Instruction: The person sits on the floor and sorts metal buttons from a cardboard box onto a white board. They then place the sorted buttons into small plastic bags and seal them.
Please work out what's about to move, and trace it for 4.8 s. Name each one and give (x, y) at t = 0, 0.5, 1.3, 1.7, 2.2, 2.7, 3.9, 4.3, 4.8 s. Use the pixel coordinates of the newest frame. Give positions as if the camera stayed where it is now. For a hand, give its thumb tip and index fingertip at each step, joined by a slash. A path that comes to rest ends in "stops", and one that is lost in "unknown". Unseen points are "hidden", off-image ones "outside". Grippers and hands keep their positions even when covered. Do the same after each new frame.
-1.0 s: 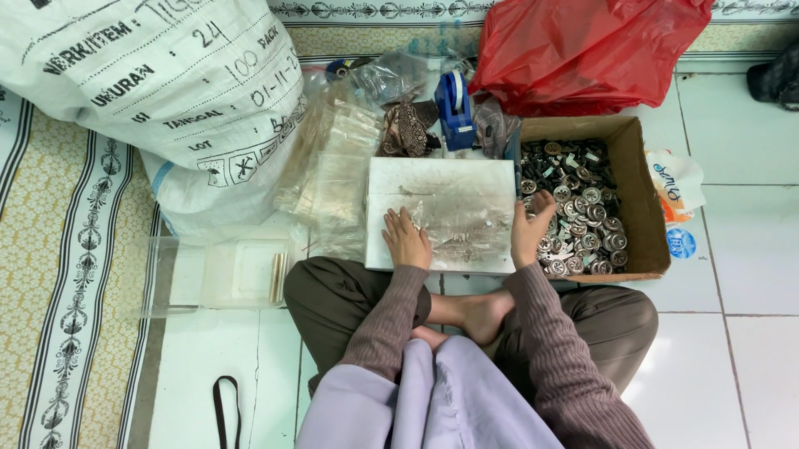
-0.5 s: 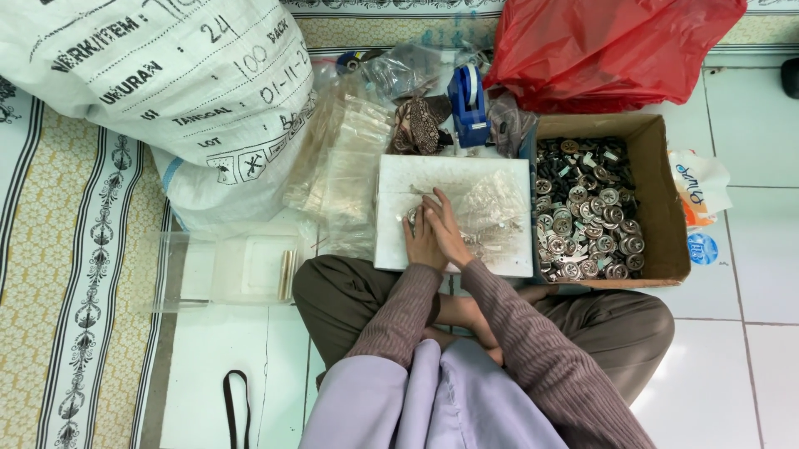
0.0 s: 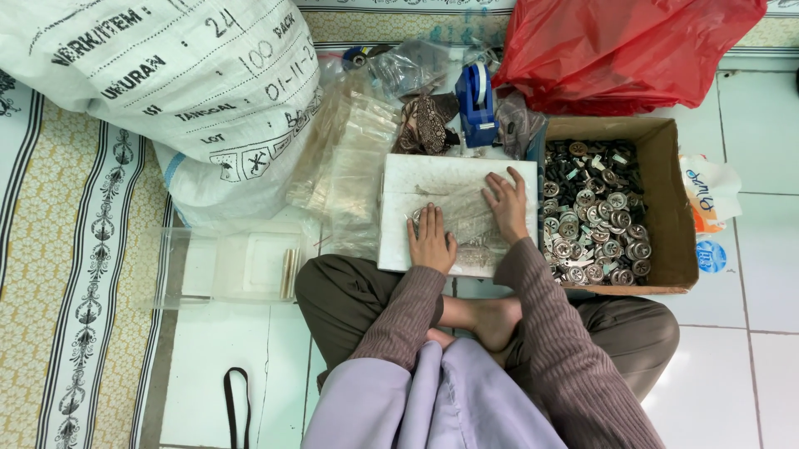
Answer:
left hand: (451, 233)/(438, 208) (452, 233)/(440, 207) (447, 228)/(434, 205) (450, 229)/(436, 213) (443, 194)/(446, 189) (434, 194)/(442, 200) (434, 192)/(436, 183) (435, 193)/(444, 193) (442, 193)/(444, 181)
right hand: (503, 180)/(510, 166) (514, 185)/(524, 171) (508, 195)/(538, 174) (488, 201)/(485, 197) (487, 211)/(488, 188) (502, 199)/(497, 199) (495, 201)/(493, 198) (498, 204)/(487, 208) (488, 210)/(490, 190)

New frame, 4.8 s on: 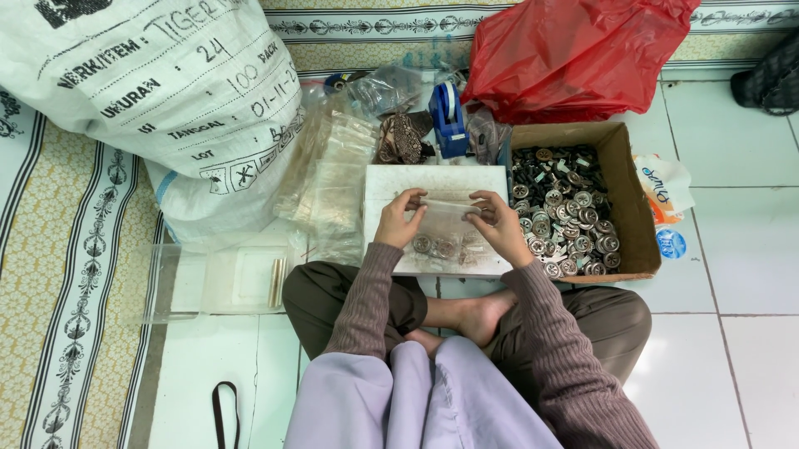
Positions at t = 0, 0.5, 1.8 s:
small clear plastic bag of metal buttons: (441, 232) (441, 235) (460, 227)
left hand: (424, 206)/(425, 194) (418, 215)/(423, 216) (431, 221)/(436, 220)
right hand: (467, 218)/(467, 199) (471, 217)/(463, 219) (492, 208)/(484, 219)

